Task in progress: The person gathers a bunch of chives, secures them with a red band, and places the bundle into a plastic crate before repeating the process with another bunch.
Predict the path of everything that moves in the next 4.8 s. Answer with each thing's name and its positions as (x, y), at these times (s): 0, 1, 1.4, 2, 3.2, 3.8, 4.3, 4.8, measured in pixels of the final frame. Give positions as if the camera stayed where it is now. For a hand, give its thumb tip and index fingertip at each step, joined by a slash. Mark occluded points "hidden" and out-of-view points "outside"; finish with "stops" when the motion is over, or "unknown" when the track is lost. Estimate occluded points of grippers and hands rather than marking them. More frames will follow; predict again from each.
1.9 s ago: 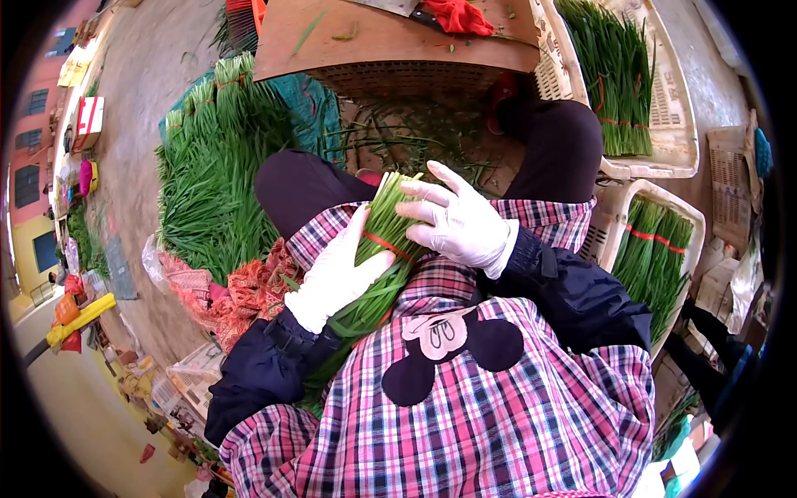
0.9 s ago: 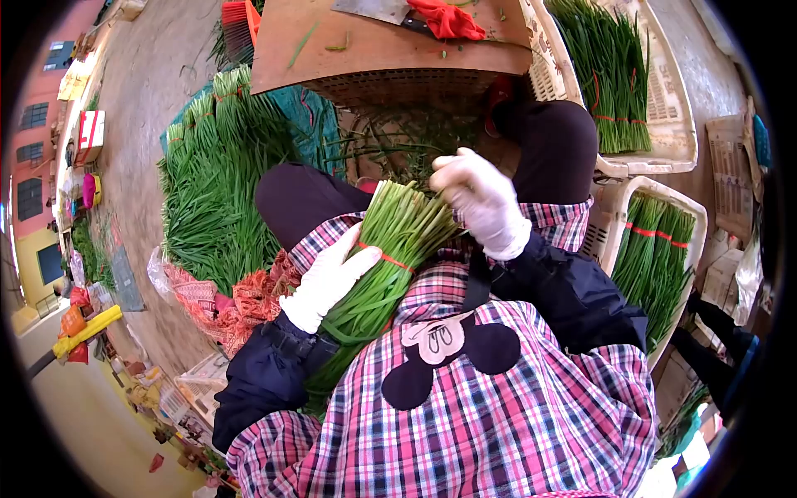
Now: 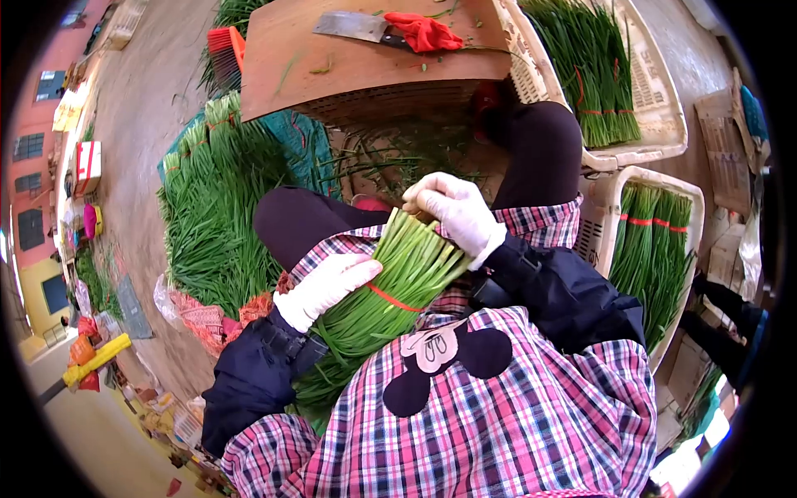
bundle of green chives tied with a red band: (367, 320) (377, 322) (372, 321) (379, 318) (382, 317) (381, 319) (371, 332) (342, 319)
left hand: (375, 264)/(386, 271) (390, 293)/(389, 252) (377, 298)/(369, 254) (380, 299)/(365, 255) (385, 296)/(367, 255) (381, 295)/(367, 256) (379, 298)/(372, 256) (311, 305)/(336, 264)
right hand: (417, 194)/(409, 198) (427, 256)/(439, 240) (424, 258)/(420, 233) (435, 210)/(427, 201) (417, 252)/(421, 232) (428, 246)/(427, 233) (423, 266)/(394, 233) (455, 207)/(449, 172)

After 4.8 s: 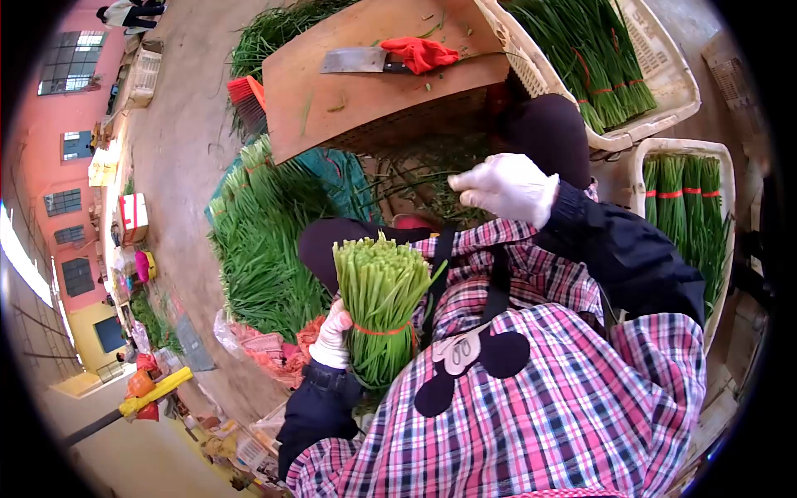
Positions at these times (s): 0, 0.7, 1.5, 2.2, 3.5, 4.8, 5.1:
bundle of green chives tied with a red band: (380, 330) (375, 338) (224, 233) (262, 175) (283, 210) (327, 202) (324, 205)
left hand: (349, 319)/(372, 282) (344, 339)/(373, 295) (121, 216)/(165, 139) (214, 205)/(228, 159) (218, 289)/(227, 260) (241, 292)/(251, 259) (242, 297)/(252, 264)
right hand: (463, 217)/(457, 186) (460, 237)/(447, 205) (278, 272)/(248, 168) (305, 221)/(253, 135) (375, 236)/(356, 228) (396, 306)/(367, 324) (389, 196)/(374, 186)

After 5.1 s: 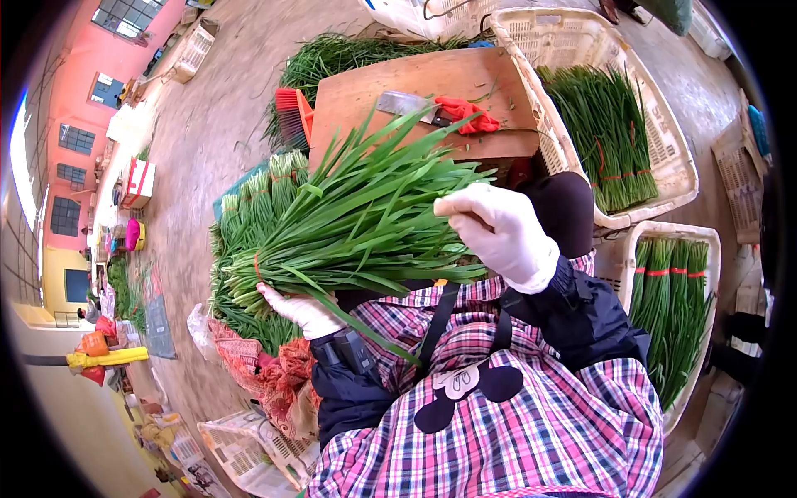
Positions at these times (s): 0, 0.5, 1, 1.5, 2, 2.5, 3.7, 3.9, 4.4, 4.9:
bundle of green chives tied with a red band: (359, 227) (357, 230) (367, 222) (361, 222) (341, 211) (337, 224) (337, 235) (333, 239) (338, 251) (345, 257)
left hand: (258, 287)/(271, 261) (260, 283)/(275, 257) (264, 281)/(281, 263) (266, 283)/(280, 262) (258, 286)/(276, 260) (252, 294)/(262, 263) (250, 302)/(257, 269) (247, 305)/(257, 270) (246, 303)/(255, 268) (260, 303)/(253, 276)
right hand: (451, 222)/(443, 211) (425, 215)/(426, 207) (477, 269)/(449, 251) (405, 262)/(414, 243) (422, 387)/(432, 366) (465, 271)/(456, 263) (458, 294)/(446, 289) (496, 289)/(467, 259) (463, 271)/(444, 260) (406, 224)/(416, 207)

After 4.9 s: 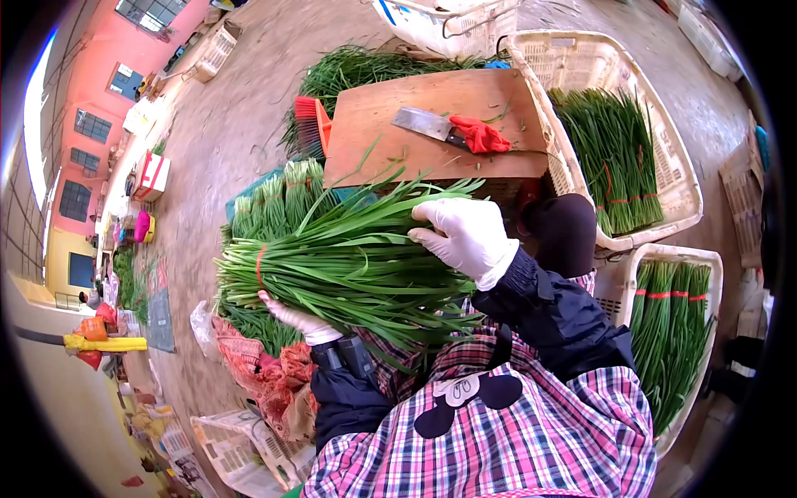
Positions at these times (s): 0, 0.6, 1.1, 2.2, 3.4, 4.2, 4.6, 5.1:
bundle of green chives tied with a red band: (355, 264) (361, 266) (346, 203) (375, 136) (397, 171) (397, 174) (399, 171) (404, 172)
left hand: (269, 302)/(265, 275) (263, 291)/(278, 260) (262, 267)/(276, 223) (386, 183)/(379, 171) (394, 204)/(388, 195) (394, 210)/(388, 198) (385, 211)/(377, 197) (385, 213)/(383, 195)
right hand: (416, 234)/(426, 219) (484, 273)/(466, 269) (392, 264)/(373, 250) (401, 190)/(431, 129) (433, 156)/(427, 141) (434, 163)/(436, 156) (473, 178)/(474, 189) (458, 168)/(451, 159)

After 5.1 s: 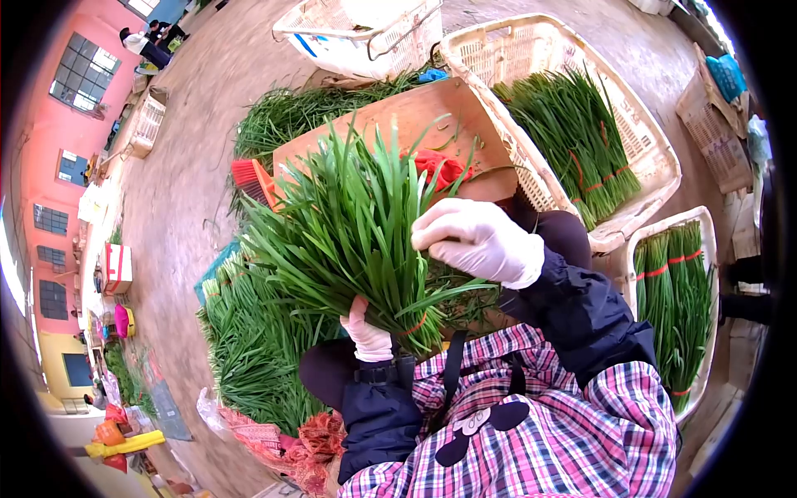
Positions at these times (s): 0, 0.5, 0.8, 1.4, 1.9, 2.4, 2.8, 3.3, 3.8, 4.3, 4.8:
bundle of green chives tied with a red band: (367, 243) (361, 250) (354, 253) (350, 251) (335, 261) (322, 275) (333, 267) (355, 262) (350, 258) stops
left hand: (361, 295)/(353, 274) (358, 300)/(352, 280) (357, 304)/(346, 281) (358, 302)/(350, 287) (350, 301)/(346, 289) (329, 308)/(327, 302) (347, 301)/(337, 294) (354, 294)/(357, 293) (357, 295)/(351, 282) stops
right hand: (436, 252)/(426, 244) (422, 227)/(418, 219) (417, 227)/(396, 209) (418, 235)/(411, 227) (415, 218)/(405, 218) (474, 198)/(465, 186) (361, 306)/(379, 241) (398, 251)/(407, 204) (379, 264)/(363, 247) (376, 264)/(370, 260) (374, 248)/(368, 228)

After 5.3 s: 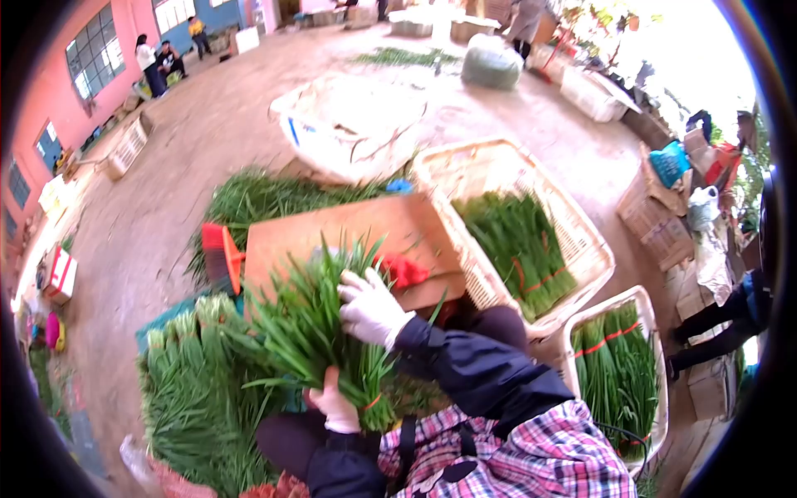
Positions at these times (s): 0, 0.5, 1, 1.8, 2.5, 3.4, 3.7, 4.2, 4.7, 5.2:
right hand: (350, 331)/(346, 319) (349, 330)/(348, 324) (347, 329)/(341, 314) (357, 334)/(355, 331) (347, 300)/(334, 290) (416, 288)/(398, 299) (365, 307)/(361, 301) (369, 310)/(371, 308) (394, 294)/(385, 290) (375, 310)/(364, 306)

